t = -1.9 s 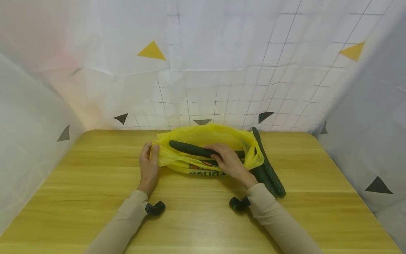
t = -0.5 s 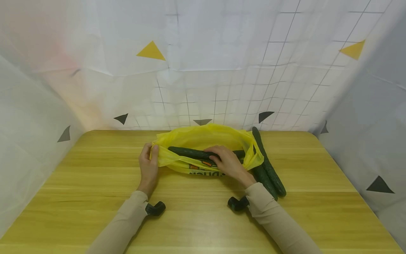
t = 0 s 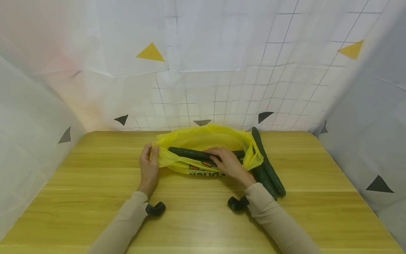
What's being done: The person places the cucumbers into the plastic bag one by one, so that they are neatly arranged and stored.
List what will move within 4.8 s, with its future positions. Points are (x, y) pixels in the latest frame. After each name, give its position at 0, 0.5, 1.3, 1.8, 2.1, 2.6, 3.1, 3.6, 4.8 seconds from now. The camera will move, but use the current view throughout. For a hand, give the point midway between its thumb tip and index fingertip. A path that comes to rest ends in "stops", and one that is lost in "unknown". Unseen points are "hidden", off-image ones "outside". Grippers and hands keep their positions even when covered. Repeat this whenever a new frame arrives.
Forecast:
right hand: (211, 155) (211, 155) (213, 154) (214, 153) (217, 150) (224, 140) (231, 137) (241, 132) (267, 131)

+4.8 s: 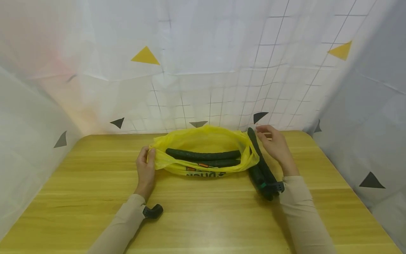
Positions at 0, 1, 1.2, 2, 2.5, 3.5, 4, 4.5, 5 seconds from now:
dark green cucumber: (262, 162) (262, 162) (262, 162) (262, 162) (262, 162) (264, 162) (264, 158) (265, 154) (263, 148)
right hand: (262, 131) (261, 148) (261, 149) (261, 151) (261, 151) (263, 149) (265, 147) (267, 142) (268, 137)

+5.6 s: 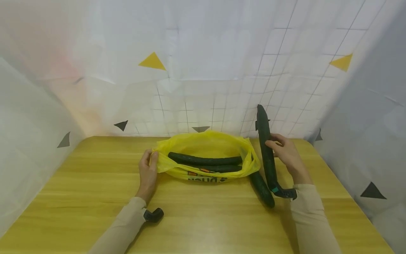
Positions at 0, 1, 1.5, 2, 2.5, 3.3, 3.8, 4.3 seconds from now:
dark green cucumber: (266, 147) (268, 140) (267, 138) (268, 132) (271, 119) (260, 114) (245, 120) (227, 129)
right hand: (271, 136) (272, 132) (272, 131) (275, 127) (275, 122) (259, 127) (246, 133) (234, 138)

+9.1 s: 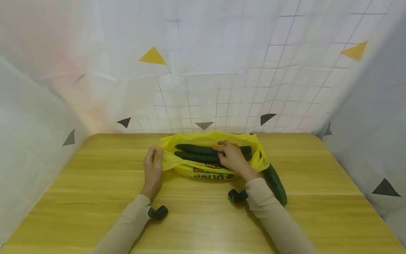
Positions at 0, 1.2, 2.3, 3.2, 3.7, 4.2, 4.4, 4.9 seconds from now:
dark green cucumber: (270, 174) (270, 174) (270, 174) (271, 173) (273, 166) (273, 160) (273, 156) (277, 146)
right hand: (219, 149) (240, 133) (272, 153) (267, 162) (270, 157) (273, 151) (274, 148) (279, 138)

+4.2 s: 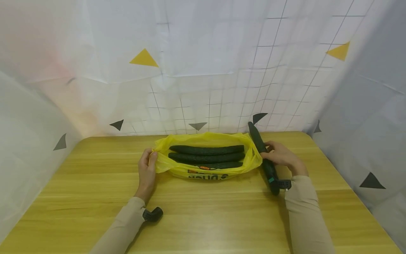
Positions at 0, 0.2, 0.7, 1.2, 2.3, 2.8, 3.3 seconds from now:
dark green cucumber: (265, 158) (265, 154) (268, 144) (269, 137) (273, 119) (275, 112) (269, 110)
right hand: (265, 150) (266, 147) (270, 137) (272, 131) (275, 119) (277, 115) (270, 115)

